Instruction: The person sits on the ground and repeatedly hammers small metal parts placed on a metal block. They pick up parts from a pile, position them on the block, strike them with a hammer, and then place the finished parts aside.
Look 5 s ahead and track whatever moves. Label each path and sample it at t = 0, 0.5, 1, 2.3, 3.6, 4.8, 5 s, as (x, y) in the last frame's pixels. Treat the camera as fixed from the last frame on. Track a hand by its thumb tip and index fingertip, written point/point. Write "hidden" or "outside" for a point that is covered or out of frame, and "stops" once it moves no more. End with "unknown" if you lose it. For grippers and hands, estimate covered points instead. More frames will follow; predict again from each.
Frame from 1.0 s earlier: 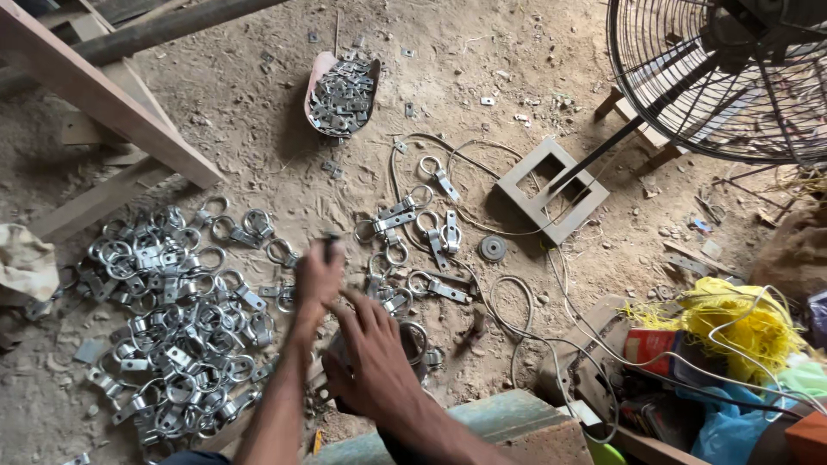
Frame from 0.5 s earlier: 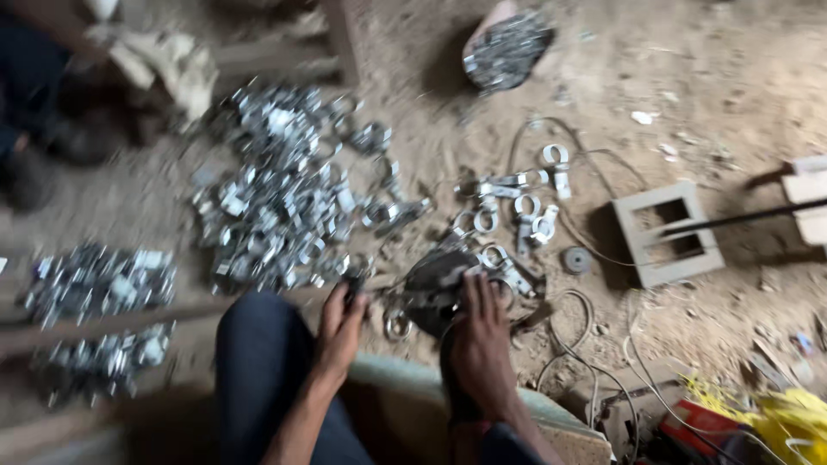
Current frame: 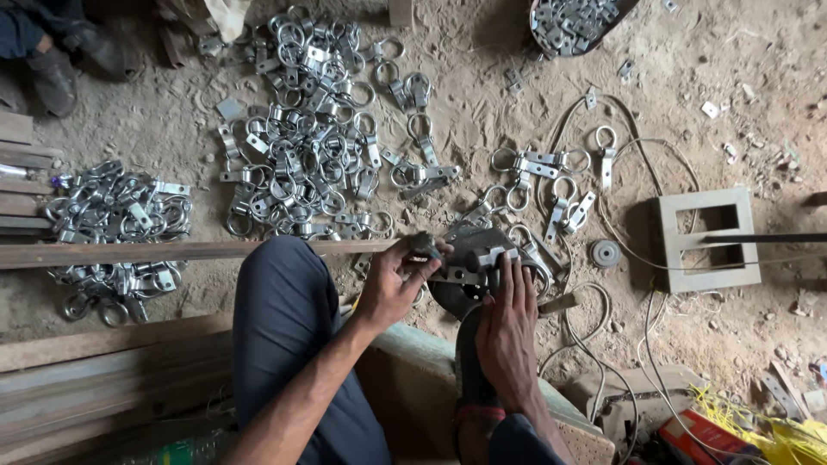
hammer: hidden (503, 269) (521, 274) (542, 293) (527, 298) (527, 299) (530, 288)
steel punch: (421, 249) (433, 256) (442, 264) (452, 265) (468, 277) (471, 280) (460, 280)
metal bracket with ring: (468, 275) (488, 271) (488, 271) (487, 276) stops
left hand: (438, 263)/(443, 251) (447, 263)/(449, 251) (452, 272)/(450, 253) (455, 279)/(450, 258) (458, 290)/(460, 269) (462, 289)/(465, 267) (453, 291)/(458, 266)
right hand: (489, 300)/(508, 260) (496, 293)/(511, 276) (518, 303)/(524, 287) (543, 316)/(553, 305) (529, 314)/(533, 317) (525, 311)/(533, 317) (527, 311)/(525, 315)

